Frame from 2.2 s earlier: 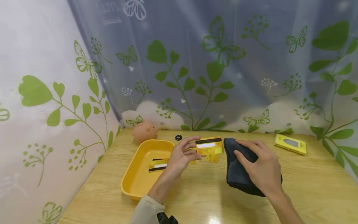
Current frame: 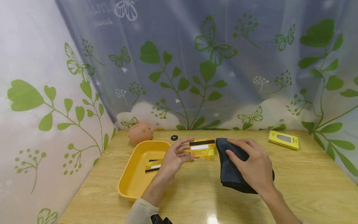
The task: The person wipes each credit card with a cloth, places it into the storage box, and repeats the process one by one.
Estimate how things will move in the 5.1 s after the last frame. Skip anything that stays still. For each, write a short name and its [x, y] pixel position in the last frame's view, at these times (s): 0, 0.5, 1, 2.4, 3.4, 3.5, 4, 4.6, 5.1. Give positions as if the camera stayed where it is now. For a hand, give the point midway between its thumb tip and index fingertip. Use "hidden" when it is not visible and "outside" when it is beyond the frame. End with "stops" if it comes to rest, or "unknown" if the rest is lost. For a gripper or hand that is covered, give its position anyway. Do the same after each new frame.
dark blue cloth: [239, 167] [226, 172] [227, 174] [255, 168] [255, 167] stops
yellow credit card: [202, 148] [199, 154] [198, 155] [151, 159] [157, 165] stops
left hand: [194, 146] [198, 149] [195, 150] [147, 155] [151, 154] [152, 153] [171, 143] [197, 141] [192, 147]
right hand: [225, 144] [211, 150] [211, 152] [241, 144] stops

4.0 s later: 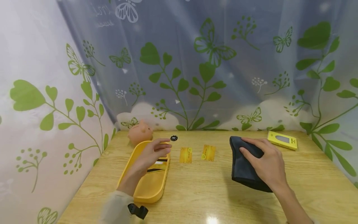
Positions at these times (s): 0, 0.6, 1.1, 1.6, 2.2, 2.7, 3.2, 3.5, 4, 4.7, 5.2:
dark blue cloth: [251, 166] [252, 165] [252, 165] [253, 164] [252, 163] [252, 163] [252, 164] [254, 165] [252, 164] [245, 164] [235, 165]
yellow credit card: [186, 155] [186, 155] [188, 152] [187, 152] [189, 152] [191, 152] [190, 152] [190, 152] [189, 151] [201, 141] [209, 144]
left hand: [171, 143] [196, 141] [191, 148] [188, 151] [186, 153] [185, 155] [184, 152] [184, 153] [185, 151] [195, 141] [204, 144]
right hand: [238, 142] [240, 141] [241, 141] [241, 140] [240, 140] [240, 141] [240, 141] [242, 141] [240, 141] [234, 142] [222, 144]

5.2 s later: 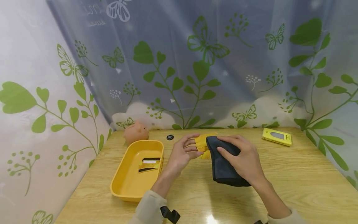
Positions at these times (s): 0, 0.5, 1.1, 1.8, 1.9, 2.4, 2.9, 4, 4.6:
dark blue cloth: [230, 162] [220, 164] [222, 162] [236, 159] [238, 159] [220, 162] [215, 165] [238, 159] [216, 164]
yellow credit card: [204, 142] [202, 144] [200, 146] [201, 143] [200, 144] [195, 142] hidden [198, 144] hidden
left hand: [199, 142] [202, 143] [200, 142] [191, 142] [190, 142] [193, 141] [194, 142] [188, 143] [194, 143]
right hand: [216, 142] [207, 144] [209, 142] [221, 137] [223, 137] [205, 143] [199, 145] [223, 138] [200, 145]

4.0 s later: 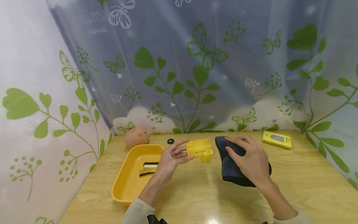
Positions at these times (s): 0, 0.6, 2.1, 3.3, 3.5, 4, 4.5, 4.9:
dark blue cloth: [239, 162] [217, 168] [244, 165] [240, 164] [240, 164] [231, 166] [221, 167] [219, 167]
left hand: [189, 146] [195, 147] [185, 146] [187, 145] [189, 146] [192, 146] [196, 148] [197, 148]
right hand: [224, 142] [201, 149] [230, 144] [226, 142] [226, 142] [217, 146] [206, 148] [202, 148]

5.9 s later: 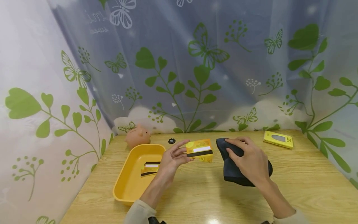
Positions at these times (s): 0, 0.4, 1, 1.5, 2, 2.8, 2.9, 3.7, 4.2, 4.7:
dark blue cloth: [241, 164] [240, 164] [217, 170] [216, 170] [228, 168] [242, 167] [242, 167] [235, 169] [238, 168] [243, 168]
yellow credit card: [199, 148] [200, 149] [196, 146] [196, 146] [197, 151] [199, 151] [198, 151] [175, 147] [152, 152] [150, 160]
left hand: [189, 148] [189, 148] [194, 149] [193, 149] [190, 149] [188, 149] [188, 149] [167, 145] [145, 149] [144, 156]
right hand: [224, 143] [224, 143] [200, 152] [200, 152] [211, 148] [225, 147] [225, 147] [220, 148] [224, 147] [228, 146]

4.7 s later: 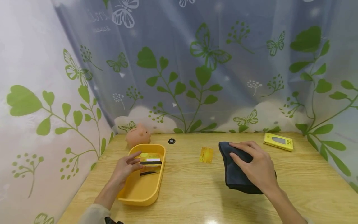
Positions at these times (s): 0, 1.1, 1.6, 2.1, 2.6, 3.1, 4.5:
dark blue cloth: [243, 169] [245, 168] [244, 168] [243, 167] [245, 166] [247, 164] [249, 163]
yellow credit card: [149, 160] [151, 165] stops
left hand: [144, 156] [147, 160] [150, 152] [169, 141] [189, 137] [197, 140] [203, 152]
right hand: [228, 148] [232, 145] [230, 146] [229, 144] [231, 143] [233, 142] [238, 141]

